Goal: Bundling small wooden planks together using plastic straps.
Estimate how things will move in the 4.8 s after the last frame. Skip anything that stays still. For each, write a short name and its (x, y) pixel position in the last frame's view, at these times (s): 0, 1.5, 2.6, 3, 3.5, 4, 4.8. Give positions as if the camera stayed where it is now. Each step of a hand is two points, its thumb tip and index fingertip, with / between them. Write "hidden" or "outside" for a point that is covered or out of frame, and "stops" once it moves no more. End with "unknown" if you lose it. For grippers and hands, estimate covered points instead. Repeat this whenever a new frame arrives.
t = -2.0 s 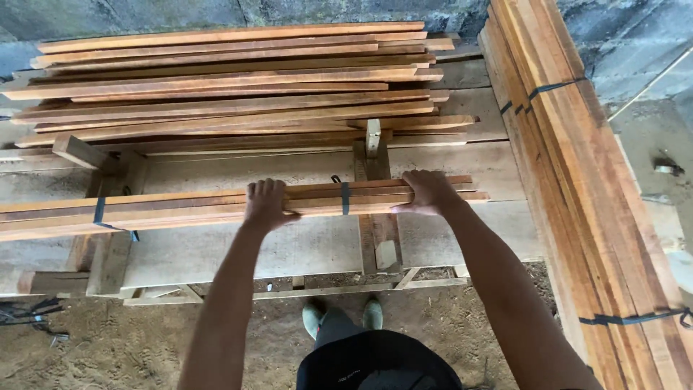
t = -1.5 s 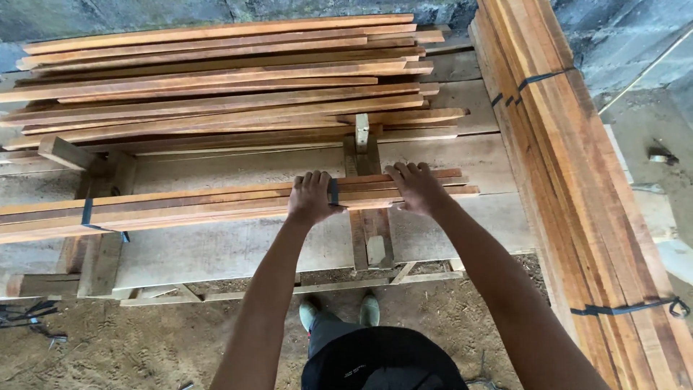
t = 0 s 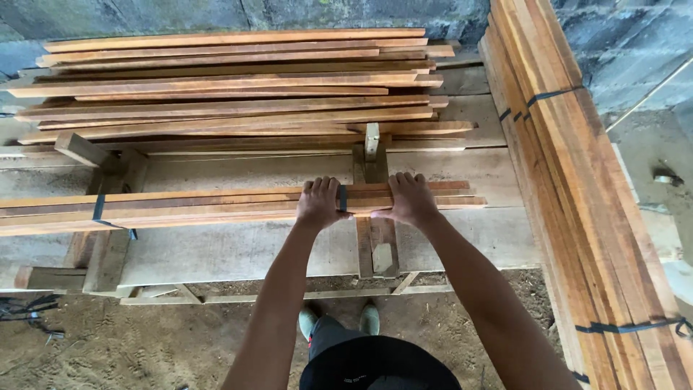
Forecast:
strapped bundle of thin wooden planks: (224, 206) (206, 209) (192, 212) (185, 215) (153, 212) (99, 220) (73, 225)
left hand: (352, 220)/(335, 183) (185, 226)/(165, 189) (174, 230)/(154, 196) (146, 233)/(140, 196) (17, 237)/(10, 199) outside outside
right hand: (373, 219)/(395, 185) (236, 227)/(255, 189) (217, 230)/(238, 193) (171, 234)/(190, 202) (61, 236)/(92, 201) (1, 245)/(36, 205) outside/(35, 207)

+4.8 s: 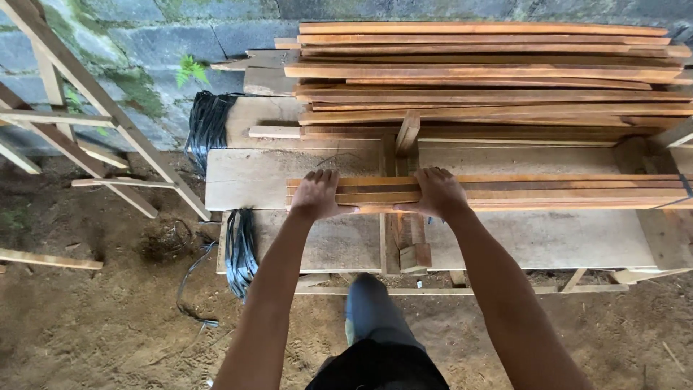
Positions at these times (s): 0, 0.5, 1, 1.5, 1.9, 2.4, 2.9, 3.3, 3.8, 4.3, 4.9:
left hand: (356, 213)/(333, 171) (350, 187)/(335, 184) (277, 177)/(285, 172) (278, 183)/(289, 177) (277, 183)/(289, 179) (276, 183)/(294, 176) (268, 183)/(286, 184) (279, 177)/(287, 179) (333, 181)/(315, 176) (334, 182)/(314, 177) (416, 185)/(392, 168)
right hand: (396, 212)/(419, 179) (396, 210)/(420, 177) (393, 210)/(416, 167) (373, 214)/(391, 178) (343, 213)/(368, 182) (343, 211)/(365, 174) (331, 215)/(361, 178) (331, 213)/(358, 177) (358, 212)/(365, 174) (408, 211)/(432, 172) (424, 207)/(433, 172)

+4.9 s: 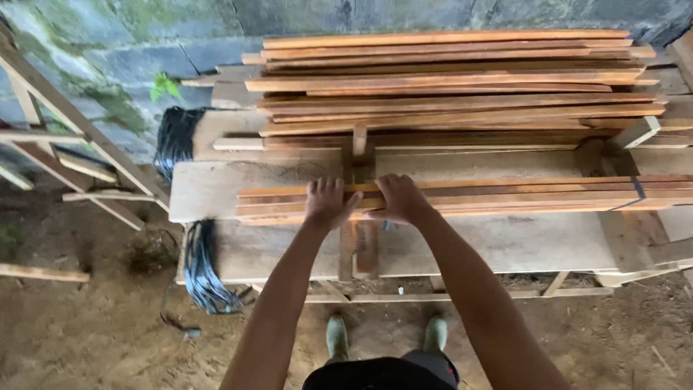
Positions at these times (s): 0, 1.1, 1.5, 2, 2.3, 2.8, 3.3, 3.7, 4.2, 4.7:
strapped bundle of thin wooden planks: (511, 196) (518, 199) (521, 197) (519, 198) (522, 197) (521, 196) (522, 195) (522, 200) (521, 203) (525, 211)
left hand: (360, 197)/(340, 180) (476, 219)/(459, 181) (476, 220)/(457, 183) (472, 219)/(456, 182) (471, 219)/(456, 181) (472, 217)/(459, 182) (474, 216)/(460, 179) (473, 220)/(458, 182) (469, 224)/(455, 183) (478, 234)/(455, 197)
right hand: (368, 218)/(379, 183) (533, 218)/(545, 187) (536, 216)/(547, 183) (533, 217)/(543, 183) (536, 215)/(549, 182) (537, 216)/(548, 183) (537, 214)/(552, 186) (536, 219)/(544, 186) (534, 222)/(542, 190) (552, 229)/(554, 205)

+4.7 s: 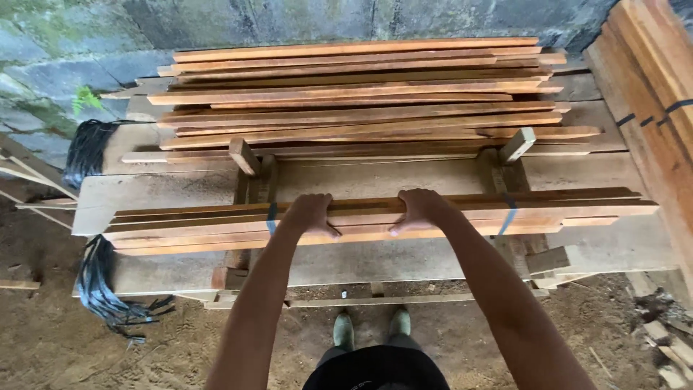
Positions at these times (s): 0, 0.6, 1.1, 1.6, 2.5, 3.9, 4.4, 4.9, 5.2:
strapped bundle of thin wooden planks: (381, 219) (381, 200) (384, 196) (381, 194) (381, 195) (383, 205) (384, 191) stops
left hand: (338, 242)/(326, 205) (333, 217)/(320, 188) (370, 223)/(368, 182) (314, 223)/(321, 184) (313, 207)/(320, 182) (316, 226)/(320, 187) (327, 215)/(320, 175) (373, 205)/(376, 172) (349, 215)/(338, 179)
right hand: (395, 237)/(407, 212) (409, 203)/(421, 174) (389, 222)/(375, 184) (455, 203)/(449, 172) (454, 199)/(450, 172) (460, 219)/(450, 176) (455, 210)/(454, 169) (388, 201)/(386, 172) (420, 210)/(421, 174)

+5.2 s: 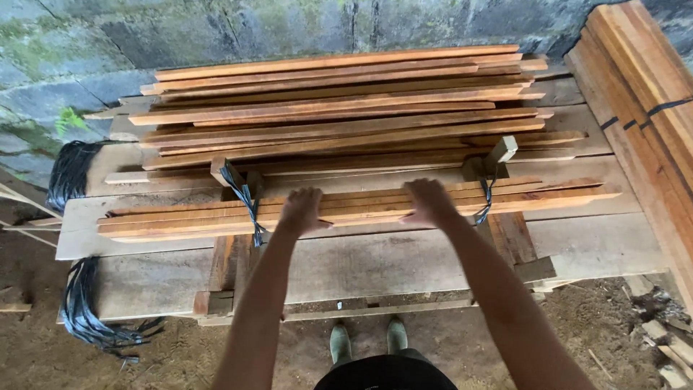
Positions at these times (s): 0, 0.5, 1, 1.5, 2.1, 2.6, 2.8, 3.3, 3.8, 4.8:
strapped bundle of thin wooden planks: (363, 207) (361, 207) (360, 207) (360, 207) (363, 215) (363, 225) (365, 216) (363, 209) stops
left hand: (332, 230)/(319, 195) (328, 227)/(311, 192) (326, 227)/(308, 190) (327, 227)/(307, 190) (324, 235)/(311, 198) (327, 246)/(313, 217) (330, 227)/(312, 193) (321, 213)/(308, 192) (369, 221)/(367, 195) (371, 232)/(364, 198)
right hand: (402, 224)/(402, 187) (407, 221)/(421, 189) (406, 220)/(418, 187) (407, 220)/(420, 188) (410, 228)/(419, 193) (412, 237)/(421, 205) (413, 225)/(427, 187) (409, 203)/(429, 176) (366, 222)/(372, 191) (372, 235)/(371, 192)

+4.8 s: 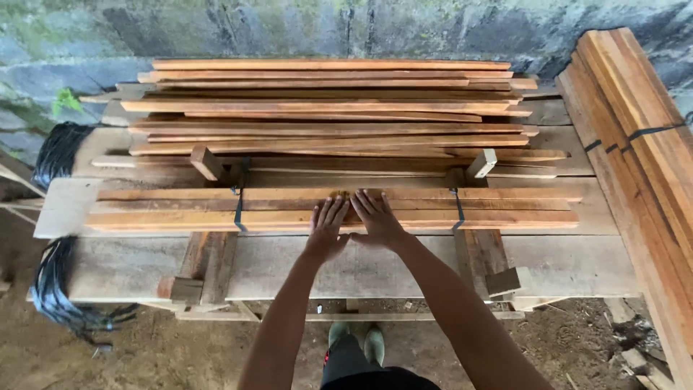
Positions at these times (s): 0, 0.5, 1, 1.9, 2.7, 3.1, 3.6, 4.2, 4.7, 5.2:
strapped bundle of thin wooden planks: (341, 209) (346, 206) (350, 207) (364, 183) (442, 182) (522, 203) (675, 265) outside outside outside
left hand: (350, 236)/(345, 201) (343, 243)/(343, 249) (295, 210)/(305, 217) (301, 188)/(312, 193) (363, 150)/(366, 149) (452, 154)/(444, 148) (596, 185)/(578, 177) (658, 211)/(630, 210) outside/(673, 175) outside/(681, 182)
right hand: (350, 239)/(353, 196) (355, 182)/(359, 186) (364, 184)/(386, 188) (386, 192)/(418, 149) (464, 222)/(515, 182) (539, 249)/(600, 233) (684, 319)/outside outside outside outside

